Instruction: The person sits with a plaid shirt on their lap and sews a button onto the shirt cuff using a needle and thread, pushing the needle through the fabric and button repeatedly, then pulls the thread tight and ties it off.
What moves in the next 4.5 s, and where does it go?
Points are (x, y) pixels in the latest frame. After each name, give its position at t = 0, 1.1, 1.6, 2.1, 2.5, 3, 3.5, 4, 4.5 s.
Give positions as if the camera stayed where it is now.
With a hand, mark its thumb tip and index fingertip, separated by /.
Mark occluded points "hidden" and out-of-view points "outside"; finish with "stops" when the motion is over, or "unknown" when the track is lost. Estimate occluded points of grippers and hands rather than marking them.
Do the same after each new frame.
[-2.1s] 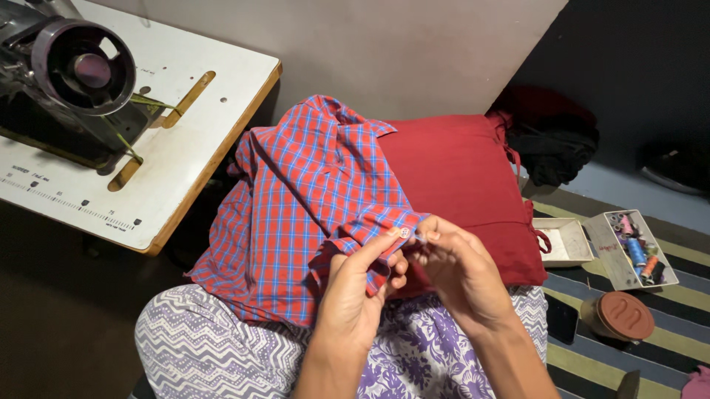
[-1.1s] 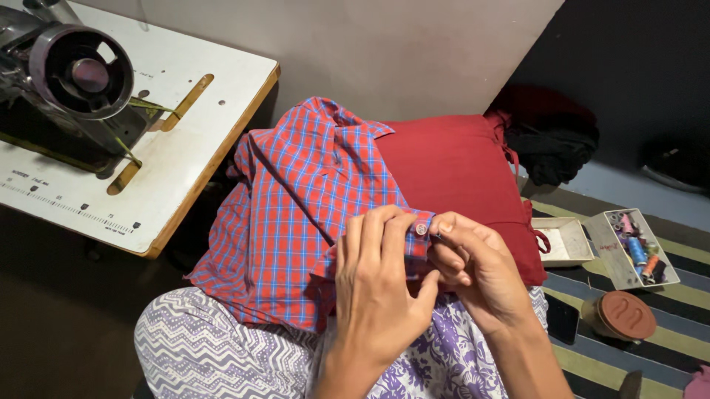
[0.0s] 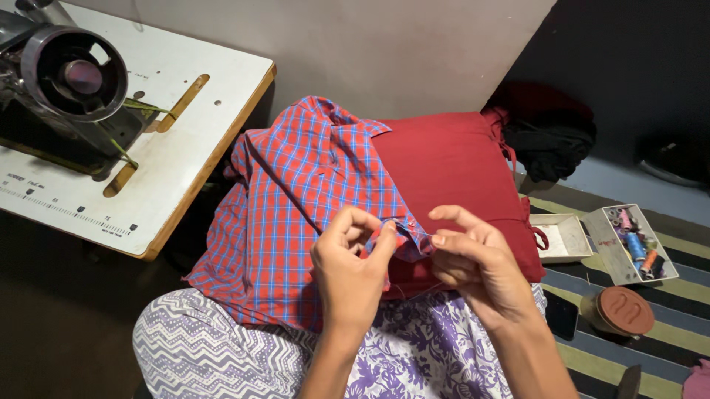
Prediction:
needle with blue thread: (428, 239) (436, 234) (441, 231) (419, 231) (424, 237) (424, 240) (432, 233) (424, 239) (424, 245)
left hand: (392, 224)/(380, 237) (419, 241)/(423, 245) (410, 238)/(413, 252) (401, 232)/(407, 243) (408, 241)/(410, 247) (413, 236)/(412, 237) (420, 238)/(418, 244) (408, 238)/(407, 253) (414, 241)/(409, 257)
right hand: (440, 236)/(434, 218) (453, 221)/(439, 232) (467, 213)/(450, 203) (444, 239)/(447, 224) (436, 237)/(429, 233) (456, 248)/(437, 256) (470, 226)/(441, 215) (435, 255)/(435, 233) (431, 255)/(438, 244)

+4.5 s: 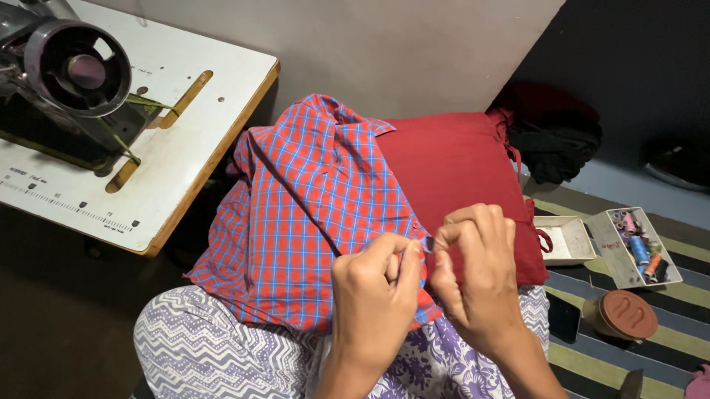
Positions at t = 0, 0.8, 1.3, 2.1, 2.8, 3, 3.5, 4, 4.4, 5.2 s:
left hand: (418, 241)/(414, 257) (414, 241)/(407, 259) (413, 241)/(406, 251) (410, 242)/(407, 241) (415, 247)/(408, 236) (423, 252)/(416, 239) (423, 249)/(418, 246) (415, 242)/(410, 239) stops
right hand: (436, 255)/(442, 244) (425, 250)/(430, 239) (448, 251)/(453, 242) (442, 253)/(428, 254) (427, 252)/(422, 243) (435, 245)/(429, 248) (445, 243)/(438, 255) (448, 246)/(441, 257) (450, 239)/(437, 239) (444, 241)/(438, 250)

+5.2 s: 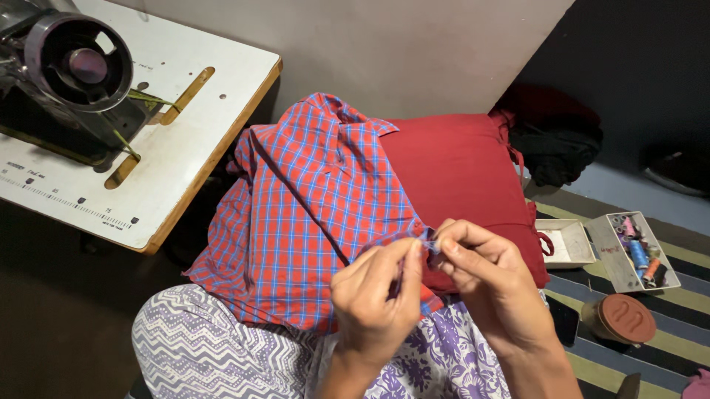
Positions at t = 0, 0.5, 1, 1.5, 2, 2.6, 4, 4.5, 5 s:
needle with blue thread: (434, 246) (434, 250) (445, 245) (433, 236) (418, 237) (417, 239) (399, 239) (408, 246) (414, 250)
left hand: (417, 242)/(412, 243) (420, 244)/(416, 242) (428, 248)/(427, 244) (416, 242)/(411, 241) (412, 246)/(411, 248) (403, 242)/(400, 241) (379, 238)/(384, 236) (379, 243)/(384, 244) (388, 243)/(389, 245)
right hand: (451, 244)/(444, 253) (468, 243)/(454, 258) (480, 234)/(468, 243) (473, 232)/(464, 223) (426, 257)/(428, 237) (444, 250)/(454, 237) (427, 256)/(420, 235) (442, 250)/(421, 250) (455, 241)/(422, 242)

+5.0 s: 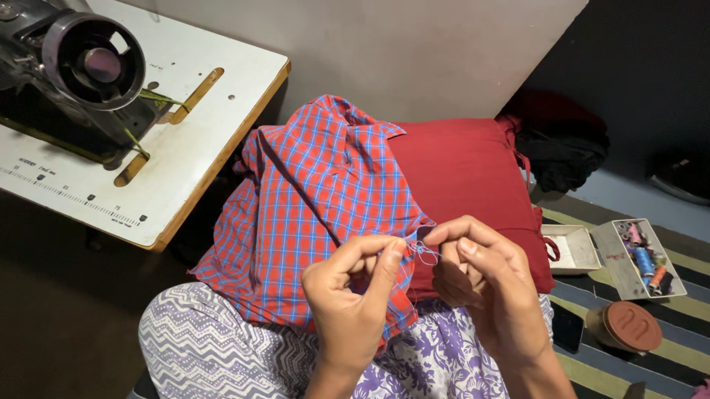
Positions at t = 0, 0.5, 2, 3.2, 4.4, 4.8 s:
needle with blue thread: (424, 252) (422, 244) (401, 247) (395, 244) stops
left hand: (398, 244)/(399, 246) (402, 245)/(402, 246) (395, 250)/(392, 243) (383, 242)/(384, 236) (395, 243)/(391, 240) (395, 244)/(393, 240)
right hand: (465, 243)/(432, 243) (442, 245)/(433, 253) (420, 241)/(408, 248) (411, 244)/(405, 247) (408, 250)/(404, 248) (405, 246)/(403, 246)

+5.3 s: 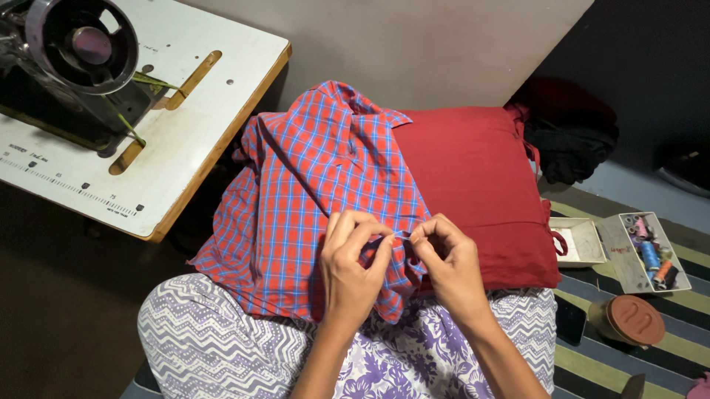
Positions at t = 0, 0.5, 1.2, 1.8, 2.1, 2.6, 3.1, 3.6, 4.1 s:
needle with blue thread: (402, 236) (409, 236) (400, 235) (400, 237) (399, 238) (389, 241) (361, 230) (388, 236) (393, 239)
left hand: (391, 236)/(385, 235) (401, 243)/(405, 229) (374, 228)/(371, 212) (388, 230)/(385, 229) (377, 222)/(382, 229) (368, 233)/(366, 221) (306, 215)/(313, 203) (345, 225)/(337, 211) (381, 238)/(380, 241)
right hand: (415, 237)/(415, 245) (416, 238)/(415, 245) (418, 236)/(416, 244) (419, 237)/(418, 243) (421, 236)/(421, 244) (424, 239)/(421, 243) (426, 230)/(420, 231) (423, 235)/(421, 230) (414, 243)/(407, 239)

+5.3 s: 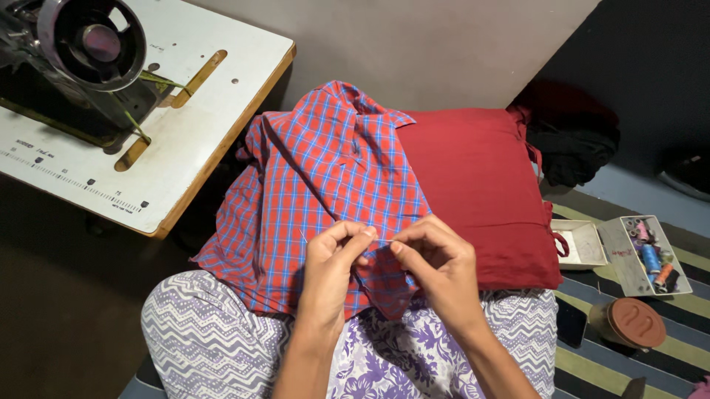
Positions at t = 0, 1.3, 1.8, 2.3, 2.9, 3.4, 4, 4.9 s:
needle with blue thread: (384, 242) (382, 248) (395, 245) (451, 229) (495, 221) (501, 217) (478, 182) (481, 196)
left hand: (371, 231)/(376, 236) (364, 226)/(368, 237) (366, 227)/(371, 236) (367, 226)/(371, 237) (421, 284)/(418, 266) (475, 320)/(427, 284) (369, 239)/(369, 252) (386, 237)/(394, 240)
right hand: (395, 245)/(394, 247) (397, 264)/(398, 255) (420, 241)/(411, 240) (467, 227)/(445, 204) (508, 211)/(475, 176) (544, 176)/(499, 164) (577, 171)/(535, 152) (574, 182)/(539, 168)

